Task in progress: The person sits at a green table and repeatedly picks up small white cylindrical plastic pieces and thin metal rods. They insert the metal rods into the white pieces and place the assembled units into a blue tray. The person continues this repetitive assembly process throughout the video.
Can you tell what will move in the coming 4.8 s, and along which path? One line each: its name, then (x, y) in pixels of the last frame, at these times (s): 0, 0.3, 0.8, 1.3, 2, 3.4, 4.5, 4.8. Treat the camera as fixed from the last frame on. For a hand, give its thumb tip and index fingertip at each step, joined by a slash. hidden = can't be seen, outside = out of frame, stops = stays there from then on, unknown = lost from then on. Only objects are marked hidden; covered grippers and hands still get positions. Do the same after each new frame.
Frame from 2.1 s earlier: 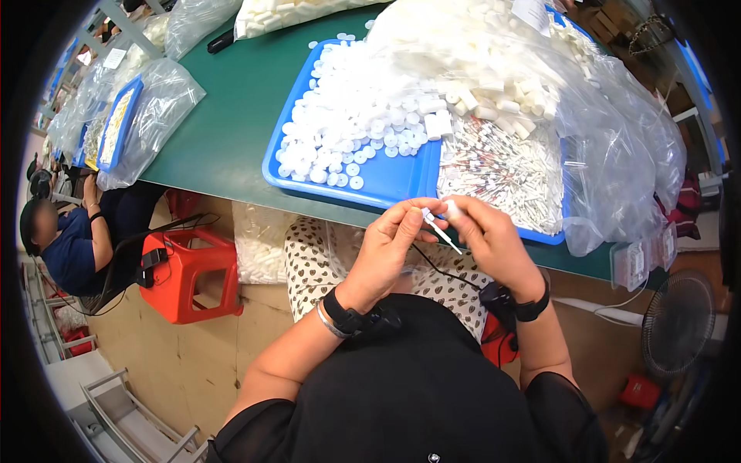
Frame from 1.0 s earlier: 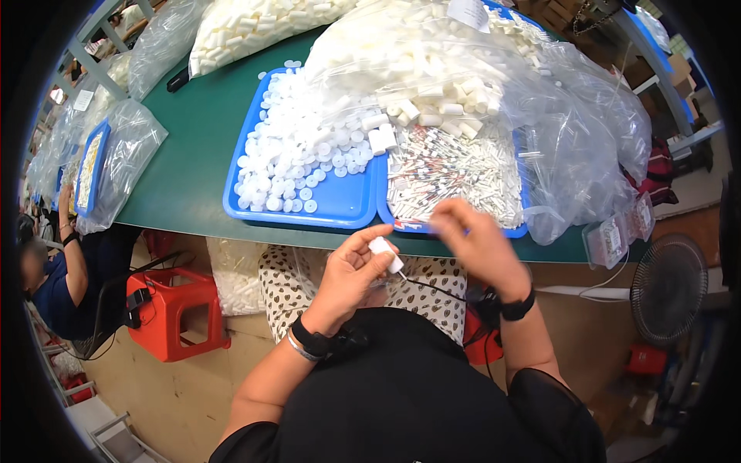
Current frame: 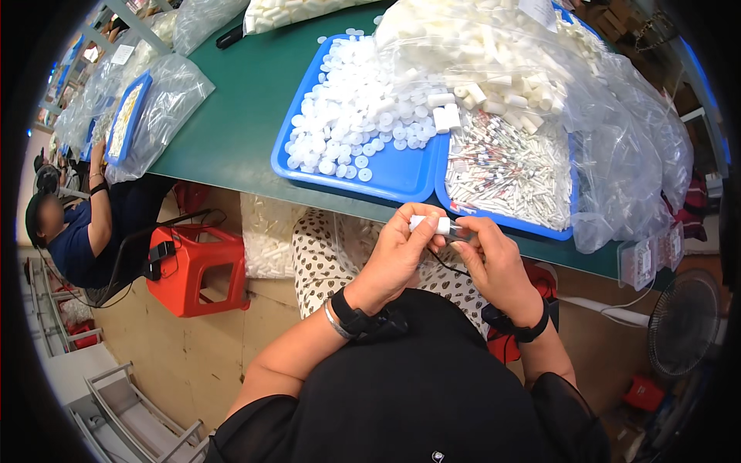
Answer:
white cylindrical sleeve: (433, 225) (430, 231) (443, 243) (442, 240) (425, 242) (416, 249) hidden hidden
left hand: (433, 216)/(440, 216) (439, 234)/(443, 219) (435, 226)/(451, 209) (424, 223)/(454, 219) (417, 220)/(437, 218) (404, 226)/(437, 226) (385, 223)/(400, 226) (373, 172)/(373, 153)
right hand: (456, 247)/(462, 226) (451, 242)/(455, 226) (435, 249)/(439, 234) (433, 249)/(438, 236) (422, 251)/(428, 230) (419, 241)/(407, 255) (480, 203)/(483, 193) (498, 148)/(489, 134)

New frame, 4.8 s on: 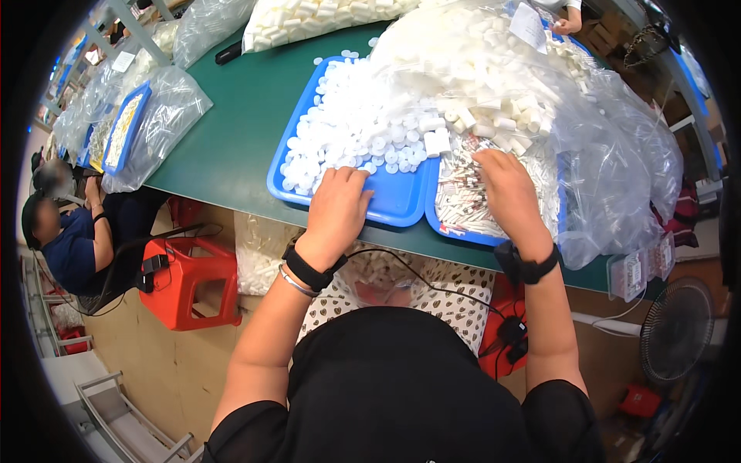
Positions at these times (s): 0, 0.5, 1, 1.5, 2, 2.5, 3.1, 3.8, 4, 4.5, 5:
white cylindrical sleeve: (443, 140) (443, 140) (443, 140) (474, 141) (495, 157) (452, 171) stops
translucent round plastic cap: hidden hidden hidden hidden hidden (417, 226) (417, 241) (421, 244) (424, 245) (431, 247) (420, 239)
left hand: (367, 194)/(367, 176) (366, 198)/(366, 183) (365, 189)/(364, 176) (361, 186)/(364, 174) (375, 192)/(377, 180) (409, 208)/(426, 218) (404, 226)/(427, 229) (414, 235)/(426, 231) (417, 236)/(428, 233) (423, 242)/(440, 243) (411, 234)/(424, 230)
right hand: (488, 171)/(480, 158) (487, 163)/(494, 156) (460, 154)/(466, 152) (477, 160)/(479, 162) (511, 163)/(514, 158) (471, 229)/(472, 224) (450, 262)/(450, 260) (455, 260)/(459, 259) (453, 262)/(456, 261) (439, 256)/(441, 256) (467, 214)/(466, 214)

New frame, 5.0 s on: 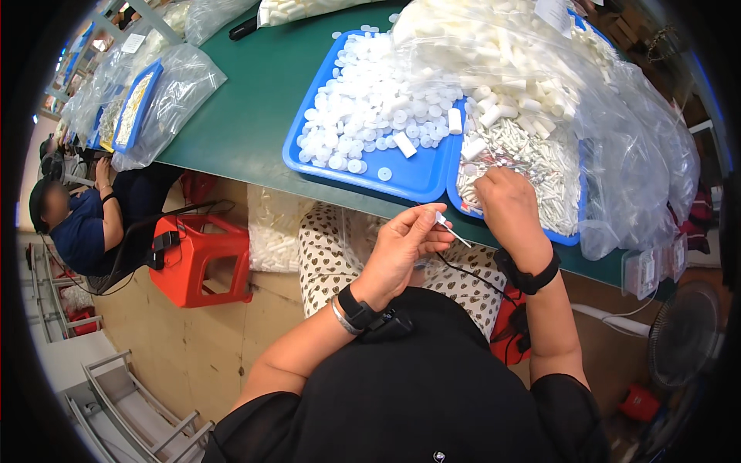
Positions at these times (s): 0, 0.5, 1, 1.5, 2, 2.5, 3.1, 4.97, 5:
white cylindrical sleeve: (475, 148) (475, 148) (475, 148) (473, 138) (466, 198) (452, 224) (445, 233) (446, 243) (446, 244)
translucent round plastic cap: (439, 216) (419, 197) (438, 211) (427, 209) (434, 202) (440, 208) hidden hidden hidden
thin white wired rod: (455, 233) (445, 209) (452, 219) (442, 227) (445, 225) (461, 227) (456, 255) hidden hidden
left hand: (429, 210)/(443, 208) (411, 192)/(426, 186) (432, 210)/(445, 197) (416, 204)/(435, 199) (422, 195)/(442, 190) (434, 209)/(446, 201) (442, 225)/(446, 212) (435, 221)/(461, 212) (433, 220)/(461, 212)
right hand: (487, 194)/(486, 193) (476, 226)/(479, 221) (461, 227)/(462, 226) (485, 159)/(476, 143) (471, 206)/(468, 195) (456, 234)/(457, 225) (532, 188)/(532, 180) (439, 252)/(446, 235) (439, 250)/(447, 233)

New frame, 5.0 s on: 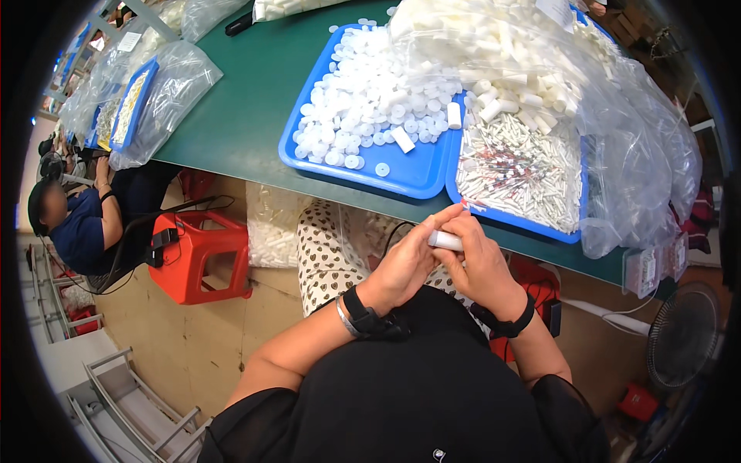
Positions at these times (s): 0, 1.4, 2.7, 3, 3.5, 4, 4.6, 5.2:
white cylindrical sleeve: (446, 241) (426, 240) hidden hidden hidden hidden hidden hidden
left hand: (433, 217)/(461, 208) (403, 222)/(435, 211) (417, 215)/(426, 220) (388, 169)/(387, 155) (389, 170)/(389, 162) (441, 196)/(447, 197) (439, 204)/(462, 208) (429, 201)/(448, 202)
right hand: (439, 247)/(446, 230) (422, 243)/(422, 232) (541, 138)/(542, 137) (533, 147)/(535, 147) (553, 166)/(555, 162) (524, 186)/(526, 180) (489, 210)/(488, 203) (476, 217)/(481, 211)

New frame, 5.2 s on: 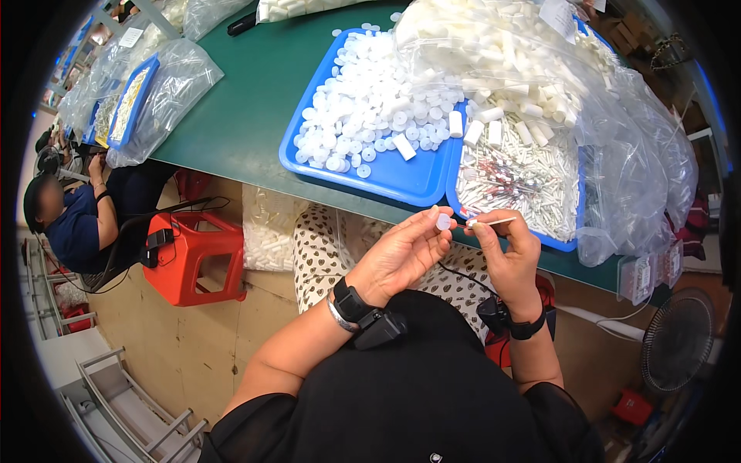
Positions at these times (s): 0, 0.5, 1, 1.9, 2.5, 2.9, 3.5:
translucent round plastic cap: (443, 221) (446, 227) (447, 226) (433, 214) (418, 199) (413, 199) (399, 197)
thin white wired rod: (490, 222) (474, 230) (454, 230) (451, 229) (442, 209) (439, 209) (419, 208)
left hand: (429, 209)/(448, 210) (437, 218)/(451, 216) (439, 221)/(453, 223) (420, 205)/(436, 205) (410, 195)/(424, 189) (404, 196)/(418, 190) (390, 194)/(405, 187)
right hand: (475, 226)/(480, 220) (462, 232)/(465, 227) (459, 234)/(461, 234) (478, 192)/(479, 187) (470, 222)/(474, 217) (466, 220)/(470, 215) (423, 191)/(425, 193)

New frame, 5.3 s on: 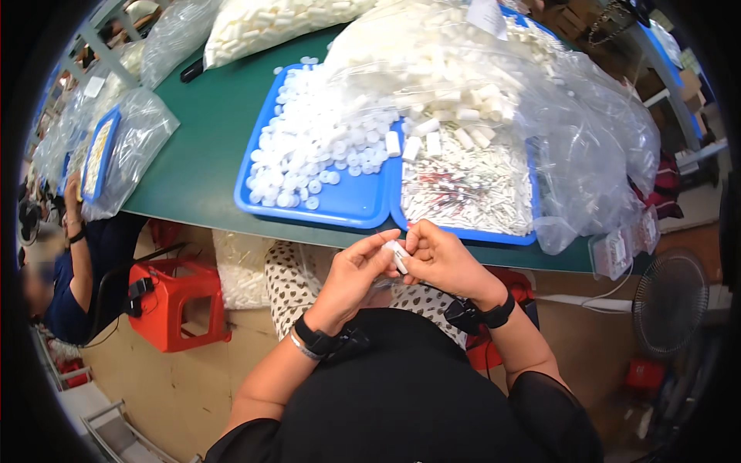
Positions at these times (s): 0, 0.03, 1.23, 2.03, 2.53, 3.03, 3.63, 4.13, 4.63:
white cylindrical sleeve: (396, 251) (397, 250) (393, 247) (390, 262) (388, 266) (385, 263) (383, 258) (383, 266) (380, 259)
left hand: (389, 249)/(395, 233) (394, 253)/(398, 233) (383, 233)/(394, 235) (401, 257)/(413, 232) (373, 245)/(399, 231) (370, 243)/(401, 233) (363, 247)/(388, 229) (361, 241)/(397, 231) (355, 240)/(389, 236)
right hand: (403, 257)/(407, 250) (404, 258)/(409, 251) (430, 256)/(427, 236) (398, 274)/(397, 258) (385, 271)/(385, 256) (383, 269)/(385, 254) (379, 267)/(379, 252) (388, 252)/(377, 279) (377, 263)/(377, 267)

